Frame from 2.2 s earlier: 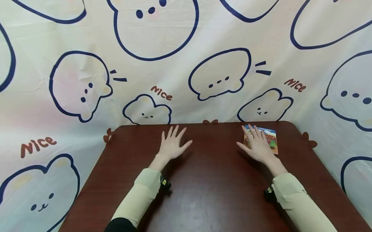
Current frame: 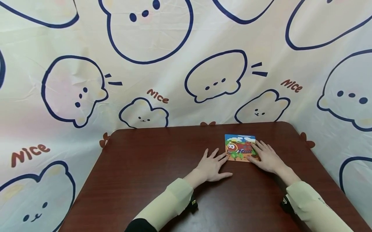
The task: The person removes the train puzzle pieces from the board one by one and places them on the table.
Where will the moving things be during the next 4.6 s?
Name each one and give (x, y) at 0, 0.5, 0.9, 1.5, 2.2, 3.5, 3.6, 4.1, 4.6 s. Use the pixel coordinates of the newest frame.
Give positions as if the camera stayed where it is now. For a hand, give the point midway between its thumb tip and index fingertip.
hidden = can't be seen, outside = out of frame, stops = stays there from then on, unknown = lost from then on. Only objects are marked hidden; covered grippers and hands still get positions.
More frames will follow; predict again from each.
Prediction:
colorful train puzzle board: (241, 148) (227, 153) (219, 156) (212, 155) (211, 154) (203, 155) stops
right hand: (245, 151) (232, 156) (223, 158) (217, 156) (222, 145) (204, 147) stops

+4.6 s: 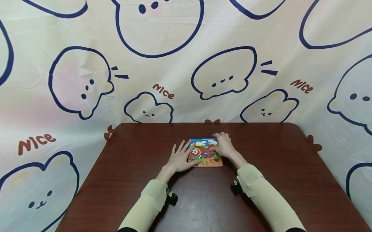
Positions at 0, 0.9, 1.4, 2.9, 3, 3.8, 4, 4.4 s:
colorful train puzzle board: (206, 152) (206, 152) (206, 152) hidden hidden hidden hidden (192, 154)
cloud and red corner puzzle piece: (214, 143) (216, 143) (215, 142) (232, 145) stops
right hand: (207, 142) (210, 143) (211, 142) (230, 144) (231, 144) (233, 146) (234, 146) (234, 142)

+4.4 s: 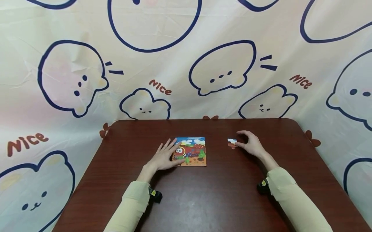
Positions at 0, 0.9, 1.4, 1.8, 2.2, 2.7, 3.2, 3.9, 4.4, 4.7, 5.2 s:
right hand: (233, 138) (196, 141) (193, 141) (192, 142) (193, 141) (194, 140) (194, 140) (192, 140) (188, 141) stops

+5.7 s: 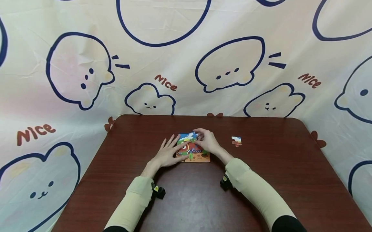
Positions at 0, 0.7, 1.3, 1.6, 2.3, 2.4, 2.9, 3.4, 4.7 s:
blue sky puzzle piece with side tabs: (194, 136) (194, 137) (204, 136) (215, 136) (224, 138) stops
right hand: (190, 136) (191, 137) (202, 135) (213, 136) (222, 137) (222, 138) (224, 140) (223, 139) (189, 138)

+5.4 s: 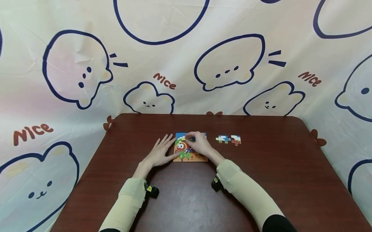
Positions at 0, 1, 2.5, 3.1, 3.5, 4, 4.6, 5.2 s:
blue and green corner puzzle piece: (182, 137) (182, 137) (183, 137) (184, 138) (184, 138) (184, 137) (187, 134) (198, 132)
right hand: (181, 139) (179, 139) (182, 137) (181, 138) (182, 137) (181, 136) (183, 133) (196, 131)

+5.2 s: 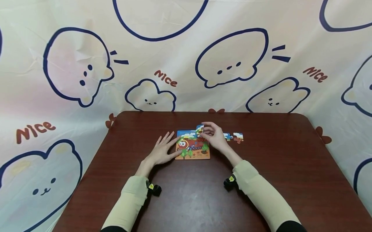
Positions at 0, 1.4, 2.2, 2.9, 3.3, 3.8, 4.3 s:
blue and green corner puzzle piece: (200, 130) (215, 136) (215, 137) (215, 134) (215, 134) hidden hidden
right hand: (197, 129) (214, 134) (215, 134) (203, 143) (198, 145) stops

